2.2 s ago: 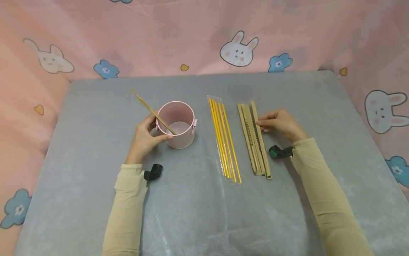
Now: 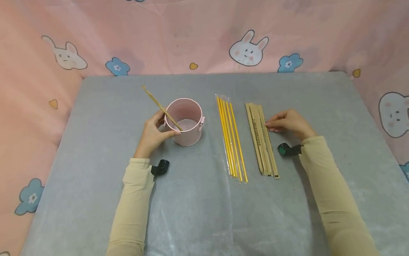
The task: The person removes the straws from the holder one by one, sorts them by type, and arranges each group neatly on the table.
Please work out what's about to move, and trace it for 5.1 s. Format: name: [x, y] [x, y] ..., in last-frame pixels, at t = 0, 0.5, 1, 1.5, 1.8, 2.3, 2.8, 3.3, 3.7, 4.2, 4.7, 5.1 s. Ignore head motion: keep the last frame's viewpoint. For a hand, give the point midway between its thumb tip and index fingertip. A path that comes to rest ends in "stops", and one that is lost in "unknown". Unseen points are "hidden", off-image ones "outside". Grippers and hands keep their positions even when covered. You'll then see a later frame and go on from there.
brown paper-wrapped straw: [164, 111] [164, 111] [164, 111] [164, 111] [164, 111] [164, 111] [164, 111] [164, 112] [165, 112] [170, 106] [175, 100] [180, 92]
right hand: [271, 124] [274, 113] [257, 108] [232, 103] [213, 102] [186, 107] [175, 108] [170, 111] [171, 112] [175, 105] [181, 99] [188, 91]

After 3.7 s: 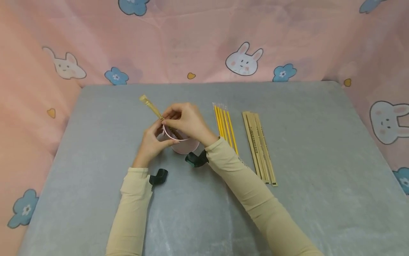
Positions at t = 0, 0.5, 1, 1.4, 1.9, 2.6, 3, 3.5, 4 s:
brown paper-wrapped straw: [163, 120] [168, 114] [173, 108] [179, 101] [183, 96] [199, 91] [216, 94] [247, 98] [274, 103]
right hand: [169, 120] [174, 113] [179, 107] [186, 99] [190, 94] [204, 93] [223, 95] [254, 96] [279, 104]

